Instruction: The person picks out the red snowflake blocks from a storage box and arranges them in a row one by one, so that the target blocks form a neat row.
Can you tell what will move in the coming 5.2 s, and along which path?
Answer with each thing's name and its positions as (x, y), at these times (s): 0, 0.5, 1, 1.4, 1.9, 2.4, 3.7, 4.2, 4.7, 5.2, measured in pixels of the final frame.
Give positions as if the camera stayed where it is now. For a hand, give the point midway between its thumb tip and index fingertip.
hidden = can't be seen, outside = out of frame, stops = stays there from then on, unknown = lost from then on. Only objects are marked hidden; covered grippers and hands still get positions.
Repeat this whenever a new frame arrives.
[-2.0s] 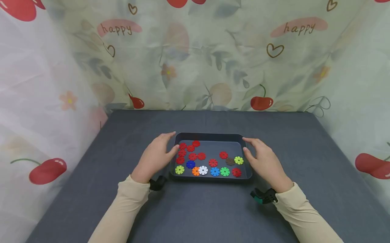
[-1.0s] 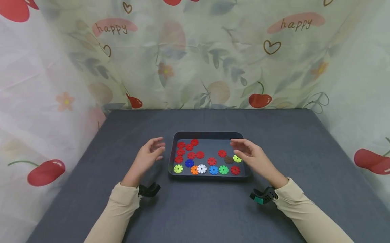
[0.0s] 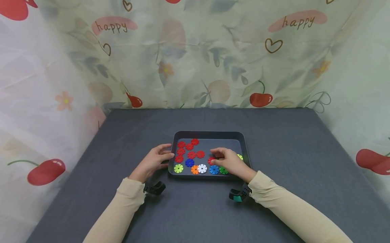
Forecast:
red snowflake block: (211, 161) (212, 161) (211, 161) (212, 161) (212, 161) (216, 157) (257, 132) (253, 141) stops
right hand: (210, 155) (209, 157) (208, 159) (209, 160) (208, 160) (213, 156) (254, 131) (250, 140) stops

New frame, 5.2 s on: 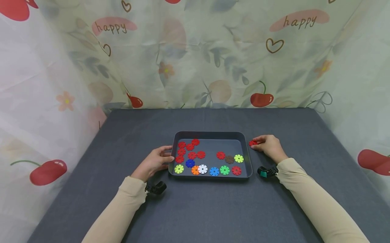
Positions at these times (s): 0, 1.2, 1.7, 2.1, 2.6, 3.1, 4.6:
red snowflake block: (236, 170) (236, 170) (236, 170) (236, 170) (234, 172) (228, 173) (228, 170)
right hand: (251, 142) (249, 133) (232, 152) (228, 161) (227, 165) (226, 169) (225, 169)

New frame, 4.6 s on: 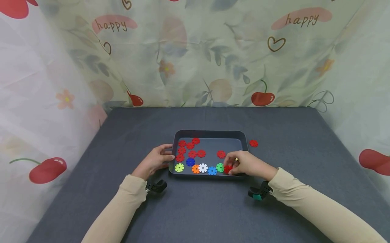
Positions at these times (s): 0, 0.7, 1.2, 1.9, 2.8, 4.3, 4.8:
red snowflake block: (228, 169) (241, 148) (257, 133) (263, 138) (262, 143) stops
right hand: (226, 168) (237, 147) (252, 132) (259, 137) (258, 142) (259, 141) (249, 125)

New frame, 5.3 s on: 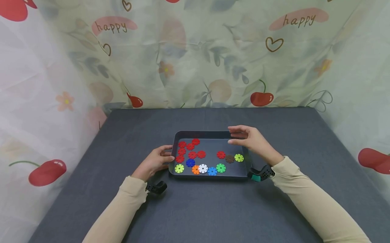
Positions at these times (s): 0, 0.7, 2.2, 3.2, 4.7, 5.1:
red snowflake block: (221, 155) (220, 154) (220, 155) (222, 148) (270, 129) (272, 140)
right hand: (228, 135) (219, 150) (219, 154) (219, 147) (266, 128) (267, 140)

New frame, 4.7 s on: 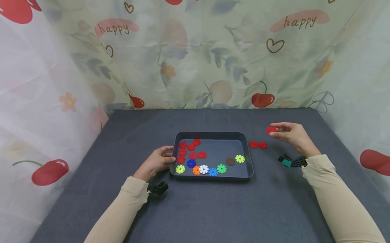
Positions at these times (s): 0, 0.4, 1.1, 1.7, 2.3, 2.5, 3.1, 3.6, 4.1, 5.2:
red snowflake block: (271, 130) (273, 141) (273, 144) stops
right hand: (267, 129) (268, 141) (268, 144) (268, 145) (268, 145) (268, 144) (266, 140) (242, 124) (210, 127) (199, 153)

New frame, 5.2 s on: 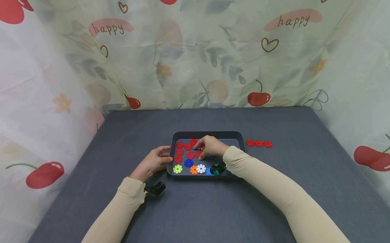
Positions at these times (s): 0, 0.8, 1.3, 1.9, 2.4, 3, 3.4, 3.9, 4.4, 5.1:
red snowflake block: (199, 154) (198, 152) (204, 144) (229, 122) (258, 117) (278, 129) (278, 140) (276, 143) stops
right hand: (196, 153) (197, 153) (202, 145) (225, 122) (254, 117) (271, 129) (271, 139) (270, 142) stops

